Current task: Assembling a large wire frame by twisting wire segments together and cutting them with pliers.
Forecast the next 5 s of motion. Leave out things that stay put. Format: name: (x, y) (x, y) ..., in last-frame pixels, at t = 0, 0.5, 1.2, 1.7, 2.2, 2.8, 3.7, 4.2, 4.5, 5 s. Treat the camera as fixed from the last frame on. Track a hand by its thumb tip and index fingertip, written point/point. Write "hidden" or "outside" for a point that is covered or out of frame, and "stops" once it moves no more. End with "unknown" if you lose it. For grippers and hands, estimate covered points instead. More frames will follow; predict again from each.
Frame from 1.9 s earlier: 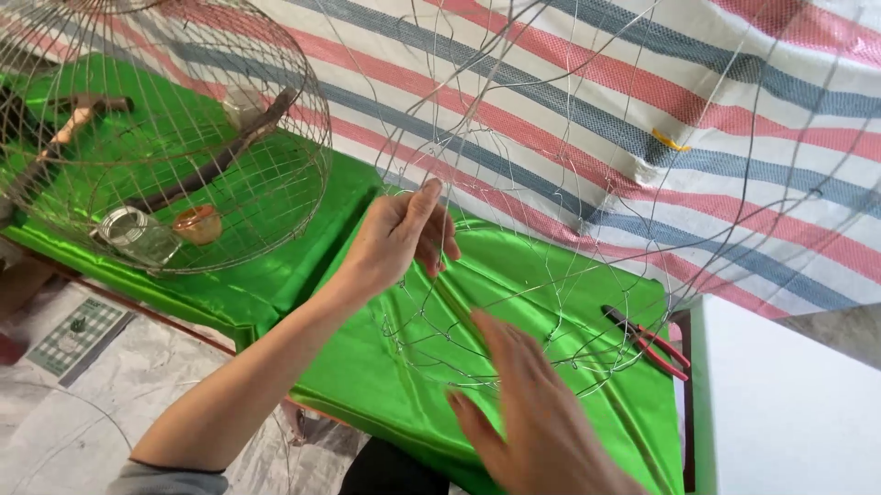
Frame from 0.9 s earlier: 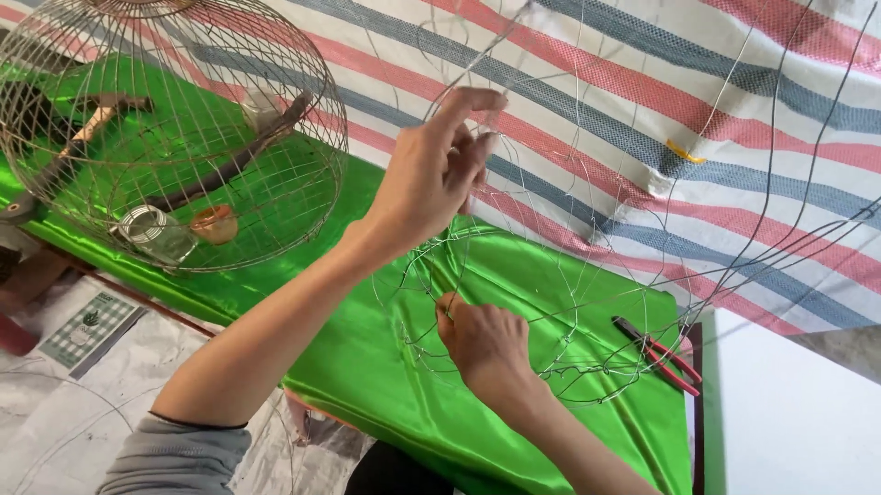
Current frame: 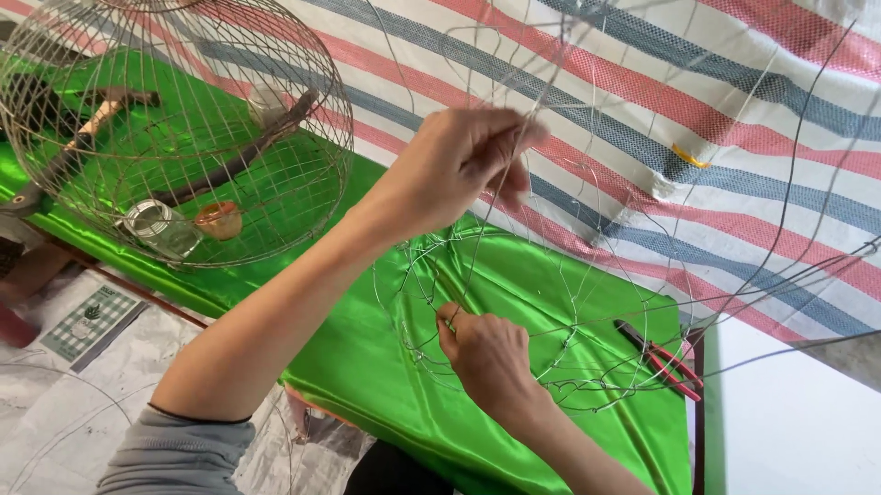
large open wire frame: (553, 231) (540, 234) (554, 234) (548, 230) (549, 230) (553, 231) (553, 224) (540, 216) (541, 218) (553, 219)
left hand: (514, 143)/(536, 133) (485, 111)/(477, 145) (425, 305)/(413, 279) (422, 277)/(417, 272) (401, 256)/(390, 237) (409, 229)/(416, 245) (418, 208)/(426, 219) (421, 229)/(421, 223) (453, 232)/(447, 209) (439, 206)/(434, 227)
right hand: (443, 323)/(447, 329) (445, 325)/(446, 325) (443, 316)/(444, 321) (446, 314)/(443, 321) (446, 315)/(444, 322) (447, 314)/(447, 321) (476, 303)/(467, 308) (480, 305)/(473, 309) (479, 305)/(473, 309) (472, 296)/(471, 301)

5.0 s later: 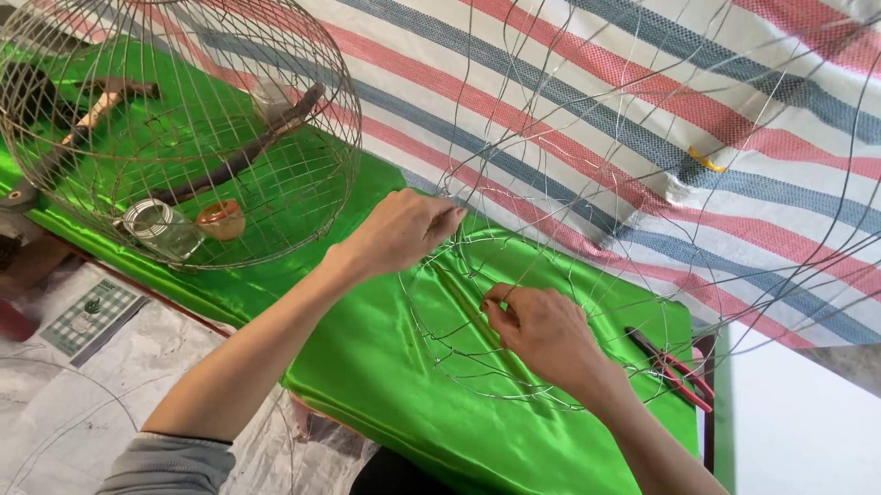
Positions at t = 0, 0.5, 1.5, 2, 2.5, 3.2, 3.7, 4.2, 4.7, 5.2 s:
large open wire frame: (575, 231) (578, 231) (561, 207) (566, 208) (573, 208) (573, 205) (579, 209) (591, 224) (598, 230) (607, 238)
left hand: (455, 214)/(448, 234) (459, 211)/(443, 238) (444, 191)/(423, 221) (455, 214)/(442, 210) (472, 220)/(463, 209) (470, 215)/(462, 202) (484, 219)/(474, 209) (471, 227)/(471, 219) (474, 248)/(464, 236) (486, 248)/(475, 235)
right hand: (488, 311)/(486, 313) (496, 313)/(508, 302) (473, 239)/(482, 229) (469, 227)/(475, 217) (498, 226)/(486, 220) (488, 209)/(491, 206) (510, 253)/(502, 227) (755, 397)/(737, 378) (724, 277)/(701, 276) (771, 307)/(753, 267)

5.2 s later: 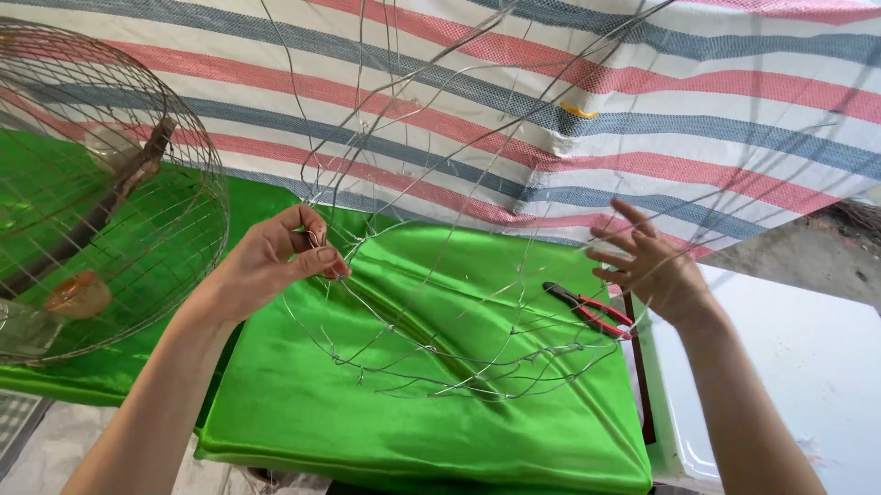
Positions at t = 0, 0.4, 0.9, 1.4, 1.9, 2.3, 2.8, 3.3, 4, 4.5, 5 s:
large open wire frame: (468, 213) (466, 221) (446, 188) (454, 161) (460, 178) (456, 180) (438, 215) (427, 202) (424, 200) stops
left hand: (339, 258)/(329, 246) (301, 260)/(301, 248) (320, 273)/(314, 263) (393, 289)/(384, 290) (408, 300)/(399, 306) (405, 289)/(389, 288) (397, 302)/(388, 287) (305, 327)/(315, 320) (333, 350)/(341, 341) (328, 337)/(334, 367) (322, 323)/(341, 361)
right hand: (631, 238)/(614, 204) (642, 229)/(618, 201) (606, 189)/(583, 145) (552, 140)/(527, 130) (619, 174)/(601, 159) (640, 311)/(623, 303) (380, 327)/(393, 294) (373, 309)/(375, 273) (366, 269)/(377, 265) (369, 285)/(376, 237) (380, 273)/(384, 282)

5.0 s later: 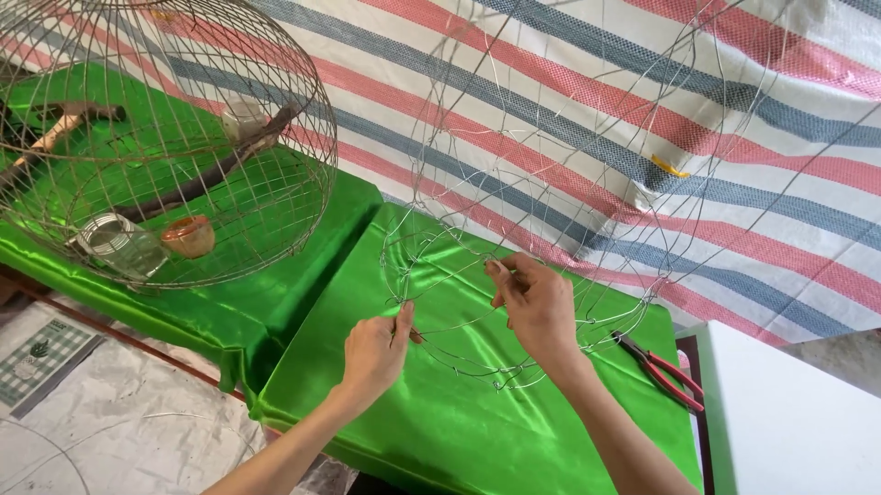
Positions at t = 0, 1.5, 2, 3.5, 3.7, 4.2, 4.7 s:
large open wire frame: (544, 199) (532, 186) (538, 185) (545, 184) (543, 181) (538, 181) (533, 179)
left hand: (409, 306)/(416, 351) (423, 305)/(414, 338) (429, 301)/(412, 310) (511, 240)/(514, 248) (510, 237)/(513, 245) (503, 227)/(507, 238) (502, 215)/(505, 233)
right hand: (492, 264)/(490, 274) (492, 228)/(491, 237) (533, 211)/(501, 205) (528, 246)/(530, 192) (547, 274)/(556, 235) (512, 252)/(503, 241) (505, 249)/(501, 244)

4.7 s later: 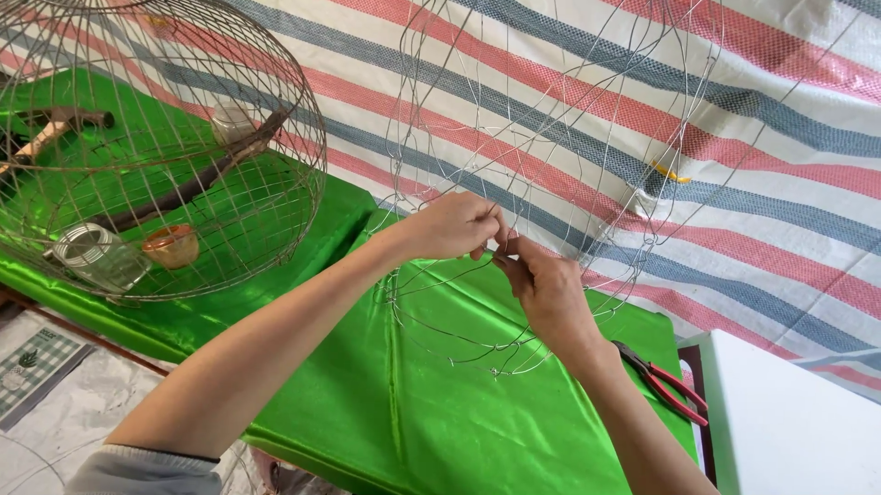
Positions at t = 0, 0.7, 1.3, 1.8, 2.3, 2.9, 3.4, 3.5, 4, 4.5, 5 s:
red-handled pliers: (655, 375) (655, 375) (655, 375) (651, 369) (656, 370) (688, 377) (585, 277) (581, 271) (556, 330) (565, 314) (563, 305)
left hand: (497, 227)/(501, 246) (506, 239)/(514, 238) (491, 230)/(499, 232) (494, 228)/(499, 238) (493, 229)/(500, 236) (495, 230)/(496, 238) (492, 239)/(499, 240) (493, 239)/(499, 240) (501, 234)/(502, 237) (507, 237)/(508, 241) (511, 240)/(511, 244)
right hand: (501, 262)/(496, 257) (511, 276)/(509, 246) (669, 318)/(657, 298) (655, 388)/(671, 367) (668, 394)/(669, 369) (692, 398)/(667, 377) (597, 289)/(605, 282) (594, 285)/(604, 280) (555, 354)/(555, 368) (548, 325)/(574, 371) (551, 318)/(584, 361)

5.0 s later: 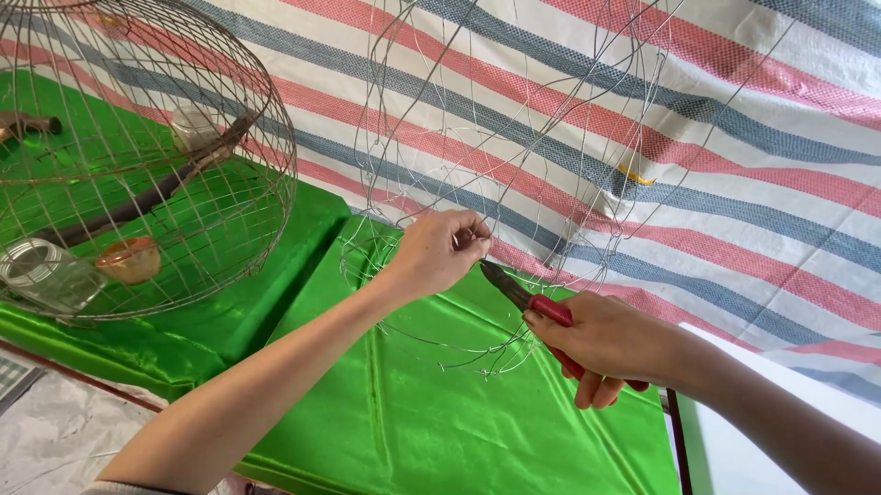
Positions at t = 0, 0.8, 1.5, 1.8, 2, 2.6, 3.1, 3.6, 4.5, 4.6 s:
right hand: (528, 323)/(561, 364) (536, 329)/(554, 362) (527, 321)/(538, 352) (522, 321)/(529, 355) (520, 321)/(528, 356) (521, 322)/(527, 357) (521, 314)/(529, 355) (520, 315)/(528, 356) (529, 320)/(537, 358) (528, 318)/(548, 355)

